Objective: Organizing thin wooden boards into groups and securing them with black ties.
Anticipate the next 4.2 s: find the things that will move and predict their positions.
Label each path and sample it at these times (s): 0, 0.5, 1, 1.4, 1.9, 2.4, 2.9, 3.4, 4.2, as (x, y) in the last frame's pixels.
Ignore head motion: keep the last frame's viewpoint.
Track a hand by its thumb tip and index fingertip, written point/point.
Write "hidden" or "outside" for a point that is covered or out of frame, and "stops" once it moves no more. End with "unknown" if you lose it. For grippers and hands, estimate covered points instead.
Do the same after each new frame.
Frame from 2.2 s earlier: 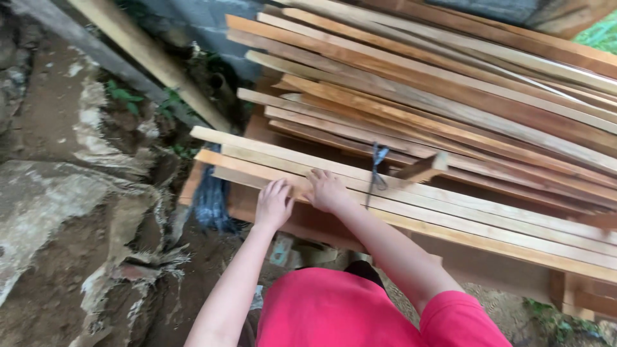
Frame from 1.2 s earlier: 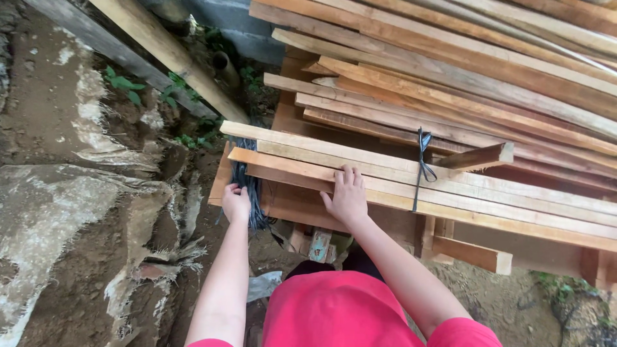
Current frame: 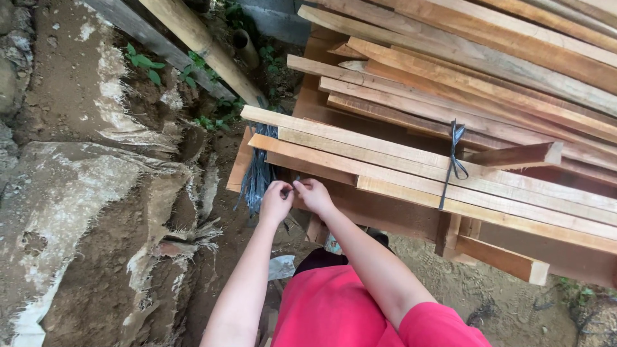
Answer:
black plastic tie strip: (290, 189) (299, 194) (323, 186) (403, 173) (574, 204) (613, 222) outside (584, 235) (591, 236)
left hand: (292, 195)/(291, 192) (289, 191)/(290, 187) (287, 188)/(286, 188) (364, 176)/(357, 177) (539, 204)/(531, 194) (574, 228)/(558, 203) (595, 227)/(570, 199) (601, 226)/(570, 210) (604, 235)/(591, 208)
right hand: (296, 184)/(300, 184) (316, 198)/(319, 181) (349, 208)/(347, 208) (415, 189)/(411, 193) (567, 229)/(558, 221) (616, 245)/(603, 241) outside (576, 265)/(603, 244) (591, 273)/(614, 243)

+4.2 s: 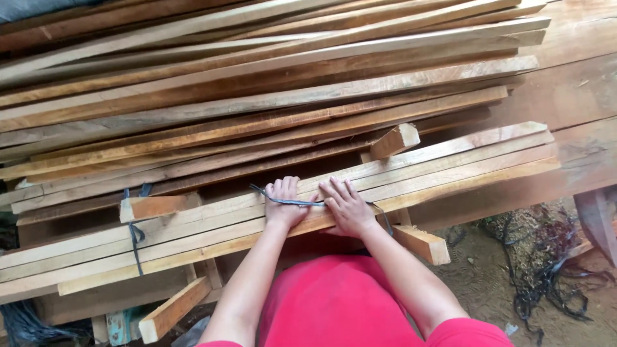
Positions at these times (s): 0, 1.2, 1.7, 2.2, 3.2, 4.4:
black plastic tie strip: (310, 203) (308, 258) hidden hidden (324, 174) (334, 188)
left hand: (313, 200)/(298, 180) (284, 203)/(272, 180) (301, 176)/(295, 180) (325, 175)/(310, 181) (327, 178)/(327, 174) (323, 176)/(326, 182)
right hand: (328, 234)/(327, 201) (318, 257)/(318, 254) (336, 223)/(337, 221) (335, 223)/(338, 223) (338, 218)/(343, 244) (331, 165)/(335, 178)

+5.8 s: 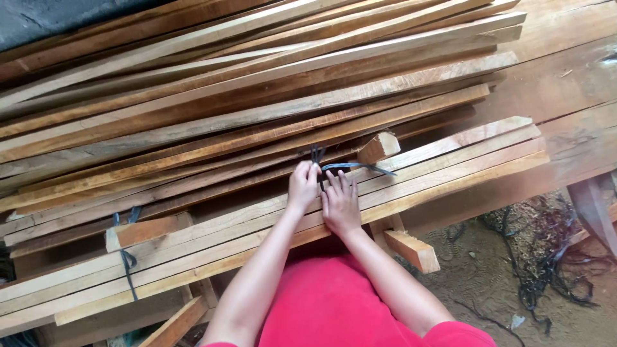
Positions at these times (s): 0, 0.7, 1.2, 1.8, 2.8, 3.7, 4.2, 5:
black plastic tie strip: (326, 169) (319, 168) (318, 169) (322, 184) (315, 178) (311, 178) (313, 177) (311, 184)
left hand: (314, 166)/(320, 175) (317, 171)/(315, 176) (313, 171)/(317, 177) (314, 175)/(316, 176) (315, 178)/(314, 177) (313, 171)/(310, 178) (311, 168)/(310, 174) (305, 165)/(309, 175)
right hand: (322, 193)/(327, 193) (312, 185)/(313, 183) (312, 180)/(313, 182) (317, 171)/(314, 183) (321, 179)/(317, 179) (315, 181)/(315, 164) (318, 182)/(319, 186) (316, 208)/(314, 209)

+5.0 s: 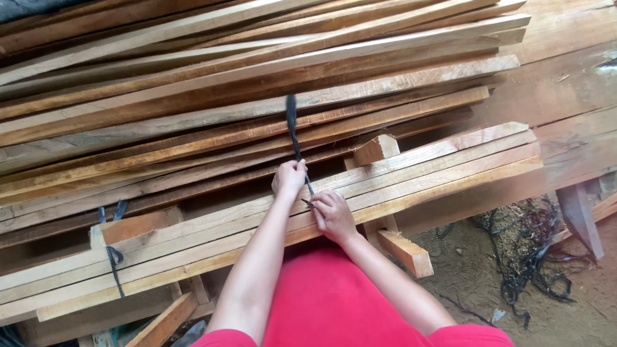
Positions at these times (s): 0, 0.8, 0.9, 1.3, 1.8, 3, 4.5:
black plastic tie strip: (308, 182) (309, 187) (309, 186) (311, 169) (315, 182) stops
left hand: (301, 162)/(306, 172) (308, 175)/(308, 180) (308, 174)/(309, 180) (307, 177)/(314, 179) (310, 174)/(314, 176) (312, 177)/(314, 178) (311, 171)/(314, 175)
right hand: (312, 207)/(310, 208) (312, 202)/(313, 199) (314, 202)/(312, 198) (313, 166)/(312, 173) (321, 197)/(319, 196) (322, 169)/(324, 175) (314, 194)/(311, 202)

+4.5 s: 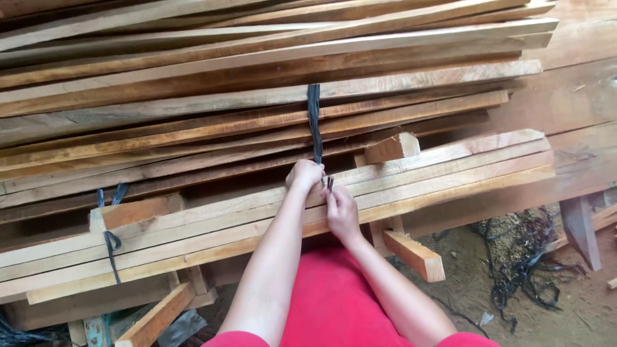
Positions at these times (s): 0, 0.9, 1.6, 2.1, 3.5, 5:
right hand: (326, 192)/(322, 200) (325, 196)/(324, 199) (326, 155)/(318, 166) (334, 163)/(326, 166) (324, 172)/(323, 164) (325, 174)/(327, 165)

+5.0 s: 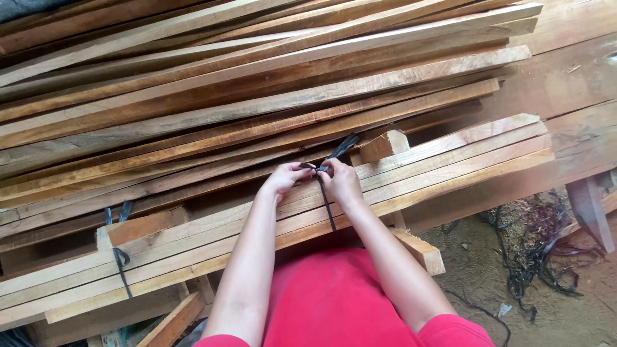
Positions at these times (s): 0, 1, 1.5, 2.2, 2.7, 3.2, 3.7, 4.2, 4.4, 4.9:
left hand: (314, 171)/(314, 166) (311, 155)/(312, 163) (311, 152)/(313, 159) (317, 160)/(320, 165) (317, 157)/(317, 162) (316, 158)/(318, 163) (312, 160)/(315, 166) (274, 211)/(253, 193) (276, 210)/(256, 193) (279, 209)/(258, 192)
right hand: (320, 175)/(322, 166) (318, 180)/(324, 186) (320, 187)/(327, 193) (320, 186)/(326, 191) (317, 197)/(327, 201) (321, 183)/(330, 190) (321, 190)/(327, 198) (292, 199)/(299, 185) (288, 204)/(303, 184) (273, 201)/(290, 189)

